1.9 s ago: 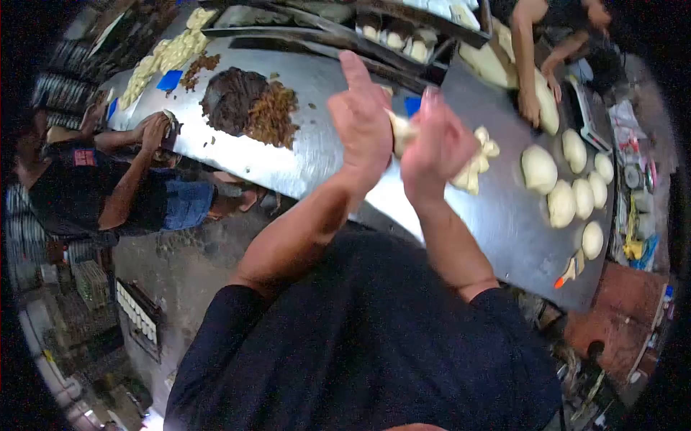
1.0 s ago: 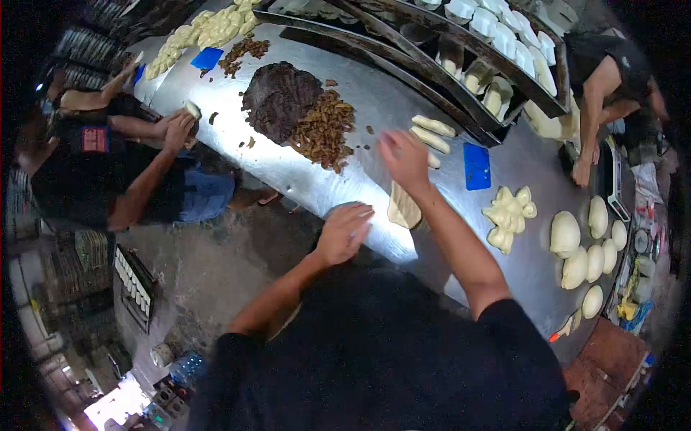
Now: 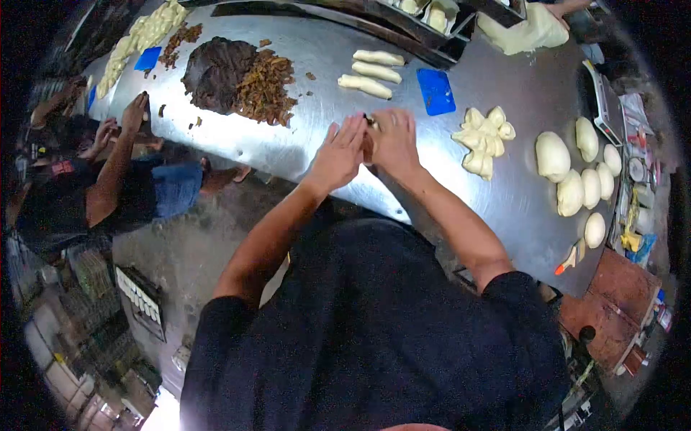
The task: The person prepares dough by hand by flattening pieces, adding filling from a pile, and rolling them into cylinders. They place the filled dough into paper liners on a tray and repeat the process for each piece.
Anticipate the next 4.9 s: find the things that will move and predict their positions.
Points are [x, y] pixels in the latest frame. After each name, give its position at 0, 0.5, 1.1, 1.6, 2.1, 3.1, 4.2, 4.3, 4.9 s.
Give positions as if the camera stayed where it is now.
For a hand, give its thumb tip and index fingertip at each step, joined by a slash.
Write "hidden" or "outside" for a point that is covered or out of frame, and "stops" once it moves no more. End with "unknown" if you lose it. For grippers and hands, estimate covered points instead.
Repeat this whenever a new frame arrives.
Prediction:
pale dough piece: [368, 140] [357, 143] [355, 140] [363, 148] [361, 143] [339, 163] [342, 152] [342, 151] [347, 101]
small lump of dark paste: [369, 120] [364, 123] [357, 127] [365, 134] hidden hidden hidden hidden hidden
pinch of brown filling bits: hidden hidden [288, 70] [367, 135] hidden hidden hidden hidden hidden
left hand: [362, 145]/[364, 118] [343, 145]/[343, 126] [269, 159]/[272, 152] [361, 144]/[367, 124] [367, 153]/[365, 147] [328, 157]/[328, 156] [407, 137]/[406, 134] [344, 130]/[343, 130] [306, 155]/[305, 136]
right hand: [371, 142]/[365, 116] [333, 95]/[327, 84] [291, 64]/[285, 62] [371, 141]/[363, 121] [363, 150]/[362, 148] [344, 160]/[345, 146] [339, 160]/[336, 147] [344, 176]/[348, 147] [353, 114]/[350, 97]

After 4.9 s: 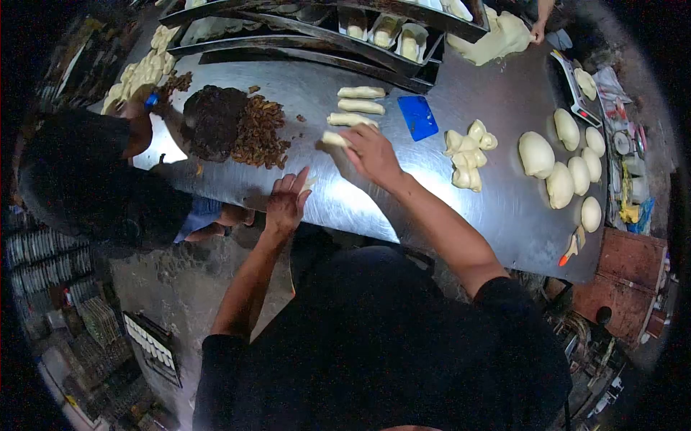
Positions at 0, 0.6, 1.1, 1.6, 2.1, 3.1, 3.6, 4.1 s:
pale dough piece: [309, 183] [460, 132] [424, 166] [396, 170] [395, 173] [392, 179] stops
small lump of dark paste: hidden hidden hidden hidden hidden [258, 84] [250, 92] [395, 154]
left hand: [307, 193]/[304, 176] [452, 114]/[435, 130] [386, 117]/[404, 150] [394, 221]/[399, 201] [273, 220]/[278, 218] [255, 221]/[260, 217] [258, 218]/[262, 213] [360, 158]/[360, 154]
right hand: [346, 151]/[342, 135] [498, 93]/[466, 112] [446, 185]/[443, 180] [392, 127]/[394, 127] [229, 138]/[232, 139] [262, 77]/[261, 80] [259, 99]/[259, 91] [403, 168]/[395, 160]

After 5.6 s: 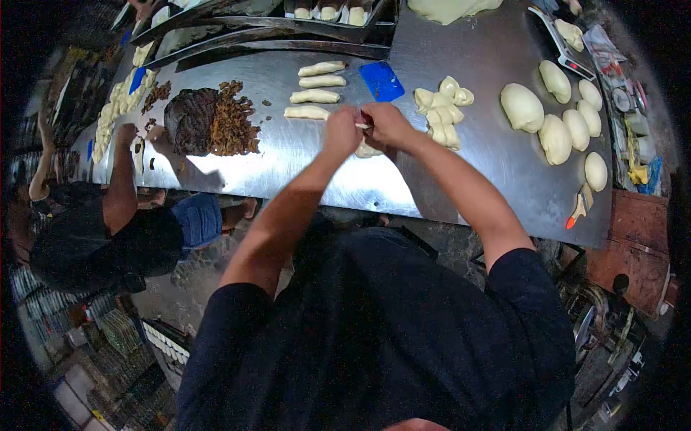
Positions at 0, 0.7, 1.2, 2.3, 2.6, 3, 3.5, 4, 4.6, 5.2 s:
pale dough piece: [367, 141] [370, 149] [369, 161] [358, 150] [328, 141] [322, 144] [292, 141] [264, 135] stops
blue plastic dough scraper: [381, 81] [381, 81] [381, 81] [381, 81] [381, 81] [376, 77] [324, 116] [291, 125] [303, 90] [313, 68]
left hand: [364, 130]/[360, 122] [363, 164]/[366, 147] [371, 189]/[374, 178] [346, 152]/[347, 133] [312, 147]/[319, 131] [321, 164]/[316, 133] [299, 151]/[297, 135] [281, 152]/[279, 136] [284, 118]/[281, 98] [296, 109]/[291, 86]
right hand: [364, 130]/[368, 120] [376, 155]/[375, 151] [375, 175]/[378, 172] [369, 159]/[367, 129] [340, 151]/[335, 134] [382, 83]/[408, 64] [322, 133]/[324, 112] [296, 142]/[296, 121] [303, 111]/[310, 92] [307, 89]/[317, 70]

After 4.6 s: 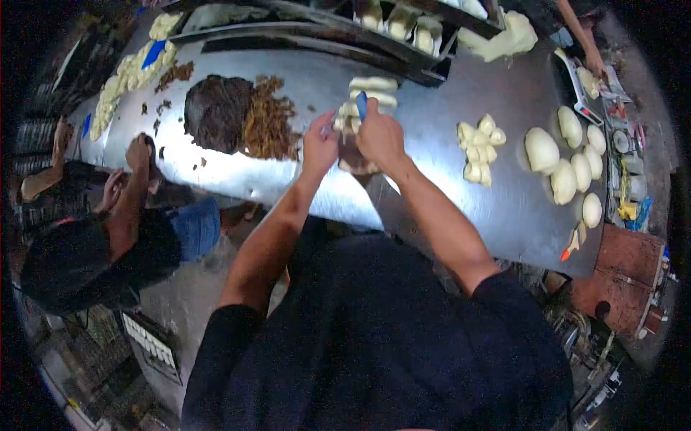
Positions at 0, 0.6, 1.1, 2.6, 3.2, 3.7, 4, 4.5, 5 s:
pale dough piece: [349, 125] [359, 127] [359, 127] [359, 127] [353, 123] [388, 99] outside outside outside
pale dough piece: [360, 166] [360, 166] [360, 166] outside outside stops
blue plastic dough scraper: [362, 106] [374, 84] [373, 69] [446, 124] stops
left hand: [334, 130]/[334, 107] [345, 122]/[344, 97] [292, 159]/[291, 147] [331, 158]/[330, 139] [333, 154]/[331, 136] [332, 156]/[331, 138] [331, 157]/[330, 141] [331, 154]/[329, 141] [324, 163]/[324, 150]
right hand: [362, 129]/[372, 110] [368, 106]/[381, 88] [374, 85]/[381, 74] outside [353, 123]/[355, 109] [391, 79]/[379, 83] outside [371, 39]/[377, 40] [367, 109]/[360, 99]

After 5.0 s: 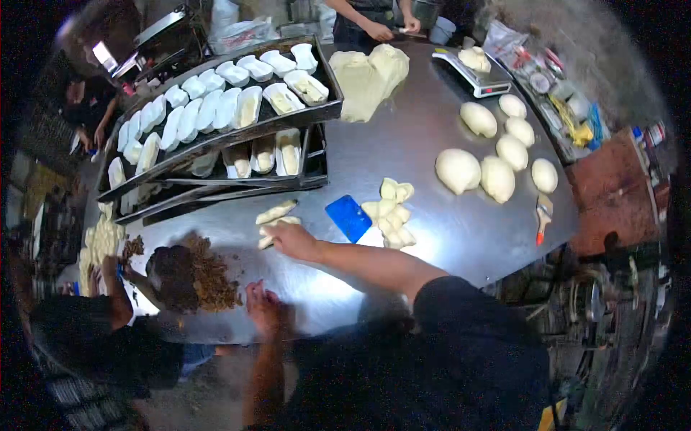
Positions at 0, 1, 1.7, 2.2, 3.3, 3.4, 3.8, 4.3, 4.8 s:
filled dough roll: [276, 211] [276, 211] [276, 211] [276, 211] [265, 220] [267, 218] [251, 132] hidden hidden
filled dough roll: [280, 224] [280, 224] [270, 229] [278, 59] [276, 65] stops
filled dough roll: [270, 239] [295, 56] [304, 58] stops
left hand: [272, 295]/[266, 286] [270, 295]/[264, 284] [270, 294]/[265, 286] [269, 295]/[264, 286] [270, 295]/[265, 289] [270, 295]/[266, 289] [269, 295]/[265, 289] [280, 301]/[268, 295] [279, 279]/[281, 279]
right hand: [278, 242]/[269, 235] [297, 57]/[301, 51] [273, 230]/[264, 224] [266, 56]/[265, 55] [278, 221]/[261, 213] [281, 220]/[266, 211] [249, 125]/[240, 121] [257, 70]/[260, 68] [284, 78]/[296, 80]

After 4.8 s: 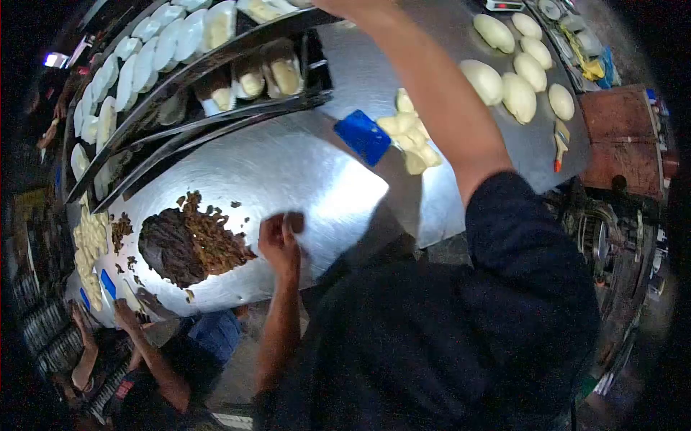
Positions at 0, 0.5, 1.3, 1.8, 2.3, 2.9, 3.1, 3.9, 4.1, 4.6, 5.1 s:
pale dough piece: hidden [402, 127] [250, 208] [301, 262] [351, 353] [300, 217] [297, 218] [296, 217] [297, 217] [303, 216] [290, 232]
blue plastic dough scraper: [363, 137] [363, 137] [318, 160] [330, 156] stops
small lump of dark paste: hidden hidden hidden hidden hidden hidden hidden [163, 231] [255, 197] hidden hidden
left hand: [288, 221]/[290, 221] [400, 136]/[392, 118] [266, 205]/[253, 186] [310, 259]/[294, 252] [211, 314]/[311, 301] [298, 218]/[286, 205] [339, 241]/[318, 217] [331, 246]/[317, 221] [311, 241]/[303, 224] [312, 226]/[289, 207] [286, 290]/[276, 279]
right hand: outside [436, 141]/[436, 133] [323, 194]/[304, 172] [359, 236]/[347, 222] [351, 282]/[338, 289] [312, 237]/[310, 232] [260, 209]/[259, 202] [173, 228]/[166, 224] [264, 200]/[248, 195] [317, 221]/[294, 205] [190, 207]/[178, 209]

